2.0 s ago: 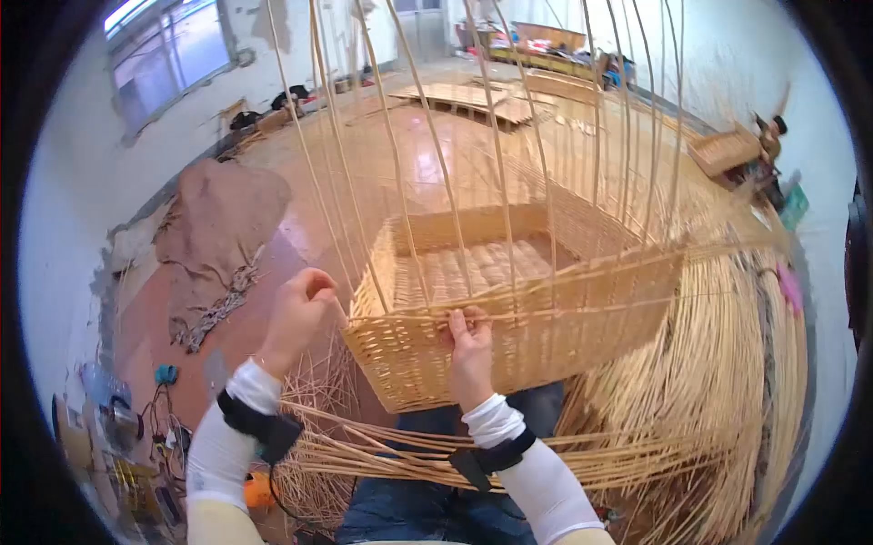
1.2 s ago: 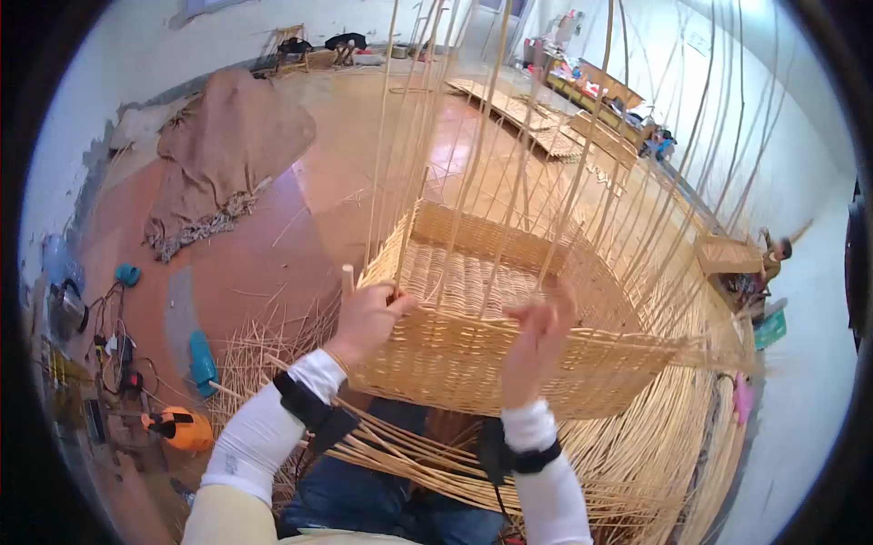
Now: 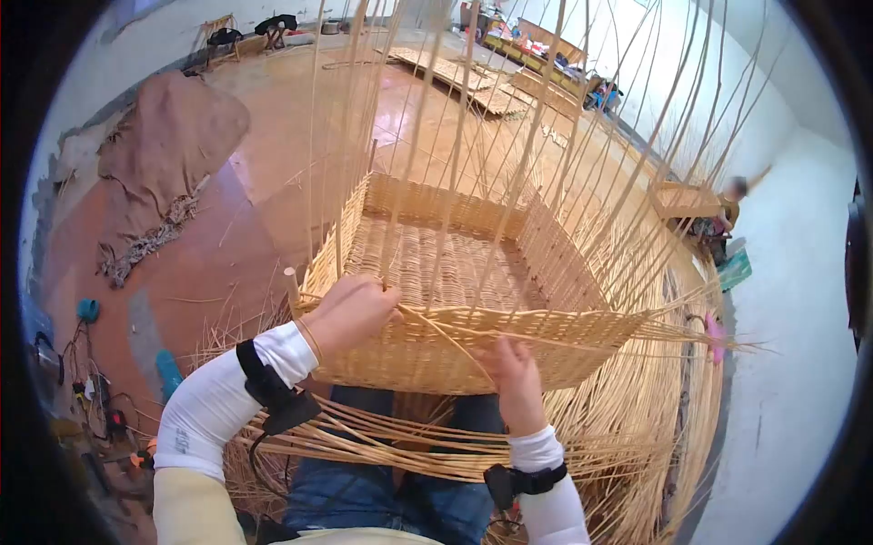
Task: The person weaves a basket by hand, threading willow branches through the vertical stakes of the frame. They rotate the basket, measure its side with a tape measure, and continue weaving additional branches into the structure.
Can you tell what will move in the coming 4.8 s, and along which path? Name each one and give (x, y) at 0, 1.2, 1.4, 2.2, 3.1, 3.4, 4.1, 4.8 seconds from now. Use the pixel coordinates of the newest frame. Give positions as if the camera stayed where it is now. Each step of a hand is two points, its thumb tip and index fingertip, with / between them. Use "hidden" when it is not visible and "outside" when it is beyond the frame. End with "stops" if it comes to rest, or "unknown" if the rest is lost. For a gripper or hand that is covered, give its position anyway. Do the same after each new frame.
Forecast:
rectangular wicker basket: (457, 286) (486, 298) (467, 292) (435, 287) (465, 296) (466, 299) (473, 294) (483, 300)
thin willow branch: (525, 337) (547, 312) (551, 315) (537, 314) (548, 318) (541, 318) (544, 318) (561, 311)
thin willow branch: (477, 365) (542, 345) (552, 342) hidden (520, 326) (523, 324) (514, 319) (498, 342)
left hand: (398, 318)/(381, 307) (444, 312)/(450, 298) (437, 319)/(447, 307) (426, 320)/(447, 296) (444, 301)/(442, 295) (459, 301)/(454, 286) (470, 313)/(458, 304) (475, 307)/(453, 306)
right hand: (493, 346)/(490, 343) (519, 317)/(516, 323) (482, 313)/(483, 311) (460, 320)/(469, 325) (498, 335)/(499, 332) (491, 327)/(500, 329) (538, 319)/(530, 335) (584, 290)/(611, 266)

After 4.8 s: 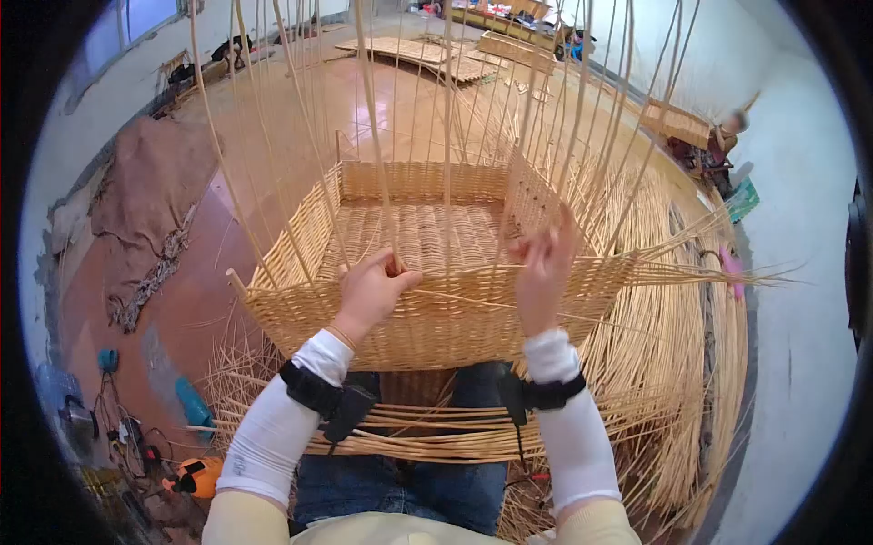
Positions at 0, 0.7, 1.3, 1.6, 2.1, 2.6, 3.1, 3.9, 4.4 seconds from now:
rectangular wicker basket: (430, 266) (469, 271) (479, 278) (486, 271) (434, 265) (374, 271) (378, 268) (481, 267) (523, 272)
thin willow branch: (516, 262) (552, 257) (622, 273) (628, 234) hidden hidden hidden hidden hidden
thin willow branch: (491, 302) (491, 302) (491, 302) (491, 302) (548, 311) (493, 276) (513, 268) (509, 265) (483, 202)
left hand: (420, 274)/(401, 278) (494, 271)/(479, 275) (566, 266)/(552, 255) (577, 261)/(566, 268) (518, 302)/(513, 288) (334, 276)/(335, 274) (359, 269)/(338, 280) (443, 279)/(465, 266) (537, 267)/(541, 255)
right hand: (538, 233)/(566, 200) (546, 242)/(556, 219) (616, 272)/(637, 266) (615, 220)/(627, 198) (646, 262)/(650, 280) (456, 283)/(454, 264) (479, 261)/(506, 232) (574, 262)/(601, 245) (617, 199)/(640, 163)

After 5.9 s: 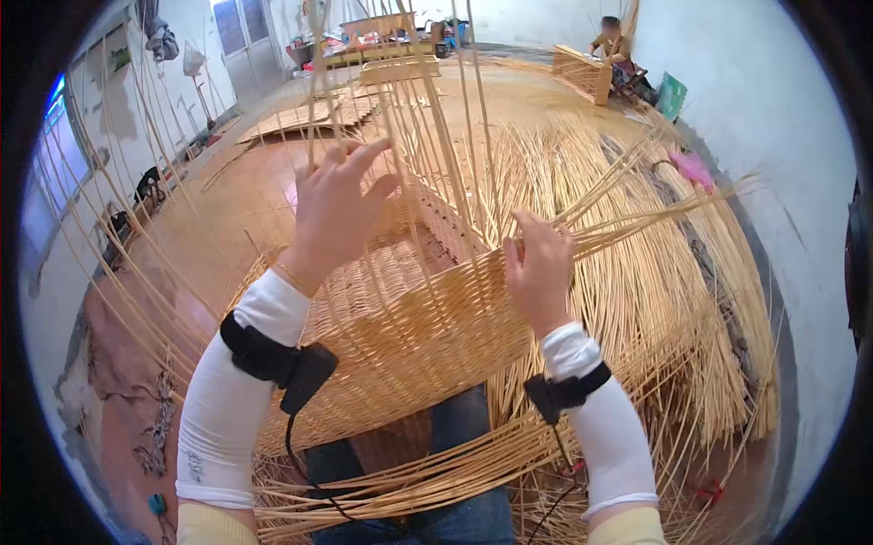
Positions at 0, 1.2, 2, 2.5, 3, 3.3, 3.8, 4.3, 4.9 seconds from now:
rectangular wicker basket: (396, 320) (398, 312) (389, 311) (400, 309) (401, 342) (374, 334) (358, 298) (386, 313) (386, 310)
left hand: (388, 183)/(383, 143) (199, 352)/(208, 347) (207, 418)/(211, 410) (219, 424)/(219, 424) outside (215, 425)/(212, 414) (220, 435)/(208, 408) (304, 486)/(300, 489) (275, 456)/(276, 473)
right hand: (499, 237)/(508, 226) (391, 241)/(373, 274) (329, 321)/(338, 317) (428, 527)/(419, 510) (546, 509)/(550, 491) (562, 484)/(557, 492) (596, 272)/(618, 251) (467, 370)/(477, 352) (386, 303)/(395, 311)

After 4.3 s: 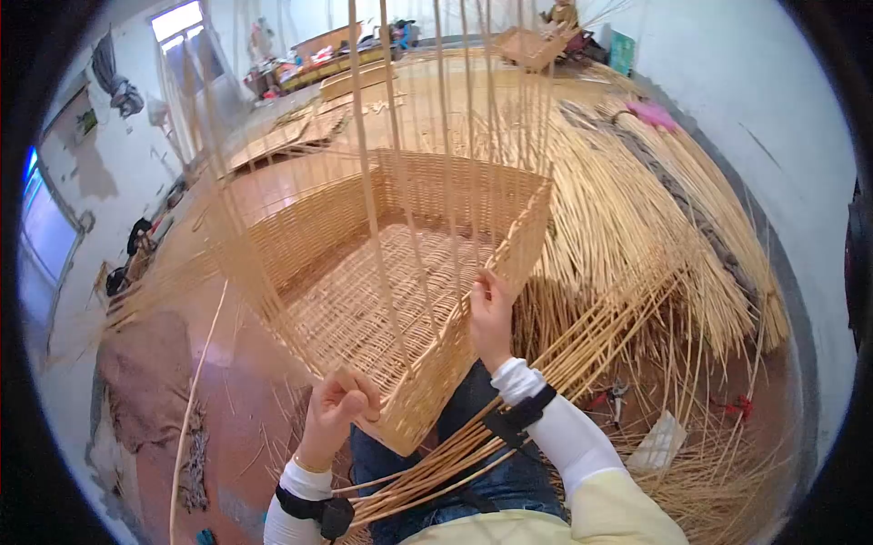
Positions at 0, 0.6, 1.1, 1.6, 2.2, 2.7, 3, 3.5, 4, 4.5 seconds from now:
rectangular wicker basket: (396, 286) (395, 285) (386, 298) (391, 284) (385, 269) (372, 285) stops
long willow branch: hidden hidden hidden hidden (555, 365) (535, 348) (549, 332) (518, 318) (472, 377) (439, 360)
left hand: (361, 388)/(357, 402) (328, 394)/(330, 412) (305, 404)/(343, 414) (329, 332)/(364, 328) (411, 355)/(400, 348) (431, 440)/(426, 421) (401, 467)/(405, 468) (383, 464)/(379, 465) (395, 466)/(392, 458) (346, 419)/(328, 383)
right hand: (474, 286)/(479, 273) (400, 245)/(407, 254) (425, 260)/(425, 247) (430, 294)/(429, 264) (505, 391)/(506, 383) (545, 331)/(546, 328) (577, 307)/(584, 306) (543, 304)/(548, 294) (430, 449)/(424, 460) (493, 342)/(480, 345)

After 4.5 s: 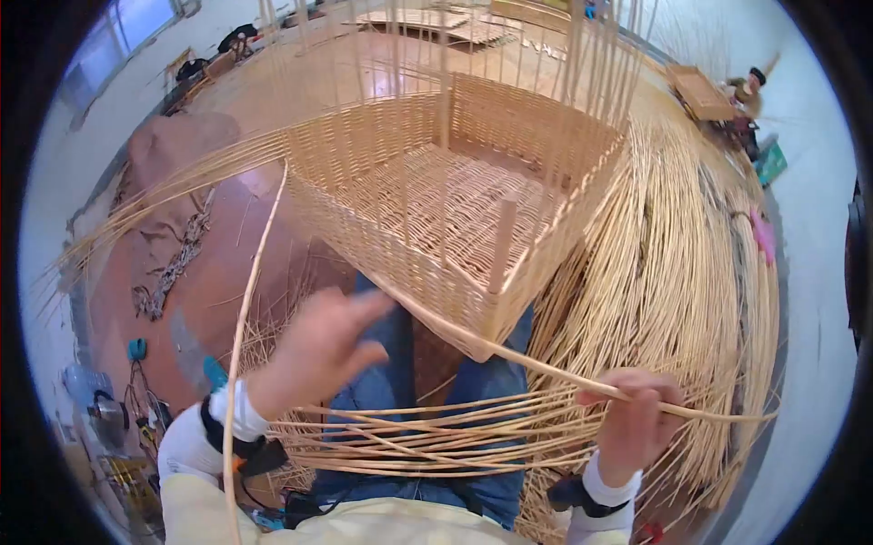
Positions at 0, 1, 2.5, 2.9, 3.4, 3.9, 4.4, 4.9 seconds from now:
rectangular wicker basket: (457, 204) (457, 204) (465, 209) (469, 209) (466, 215) (457, 202) (476, 191) (478, 214)
long willow branch: (573, 380) (588, 327) (626, 311) (433, 228) (399, 231) (436, 126) (564, 110) (615, 247)
left hand: (378, 358)/(384, 304) (445, 248)/(450, 235) (535, 302)/(539, 281) (538, 307)/(547, 284) (467, 269)/(461, 253) (491, 240)/(482, 225) (561, 269)/(553, 236) (517, 266)/(514, 292)
right hand: (654, 405)/(634, 395) (613, 321)/(597, 321) (661, 331)/(625, 329) (470, 286)/(493, 302) (527, 284)/(547, 271) (495, 283)/(507, 274) (502, 290)/(530, 250) (584, 255)/(552, 260)

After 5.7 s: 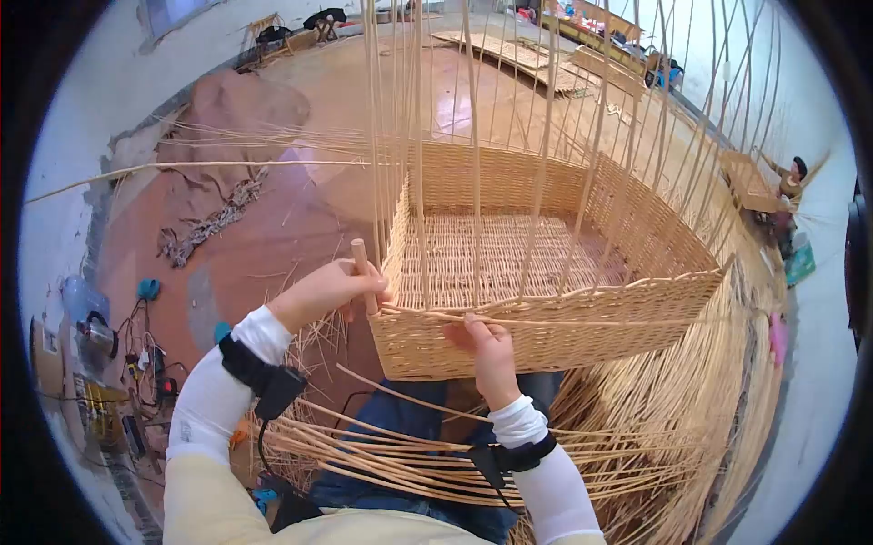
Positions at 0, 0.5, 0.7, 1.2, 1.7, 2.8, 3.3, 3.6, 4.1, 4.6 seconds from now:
rectangular wicker basket: (525, 266) (520, 261) (509, 255) (475, 247) (466, 250) (463, 232) (479, 236) (484, 240) (521, 249) (541, 258)
long willow branch: (559, 323) (586, 311) (579, 318) (472, 193) (548, 324) (543, 315) (503, 175) (619, 324) (629, 297) (689, 347)
left hand: (380, 276)/(376, 296) (430, 310)/(419, 314) (432, 315)/(418, 311) (415, 300)/(396, 302) (355, 279)/(338, 277) (391, 261)/(373, 266) (467, 271)/(454, 276) (465, 274)/(453, 283) (544, 290)/(531, 291) (538, 290)/(516, 290)
right hand: (468, 316)/(452, 323) (465, 319)/(459, 328) (475, 322)/(467, 328) (456, 199)/(454, 176) (477, 308)/(476, 306) (513, 304)/(514, 302) (492, 181)/(493, 163) (581, 303)/(593, 300) (617, 293)/(629, 273) (664, 328)/(670, 329)

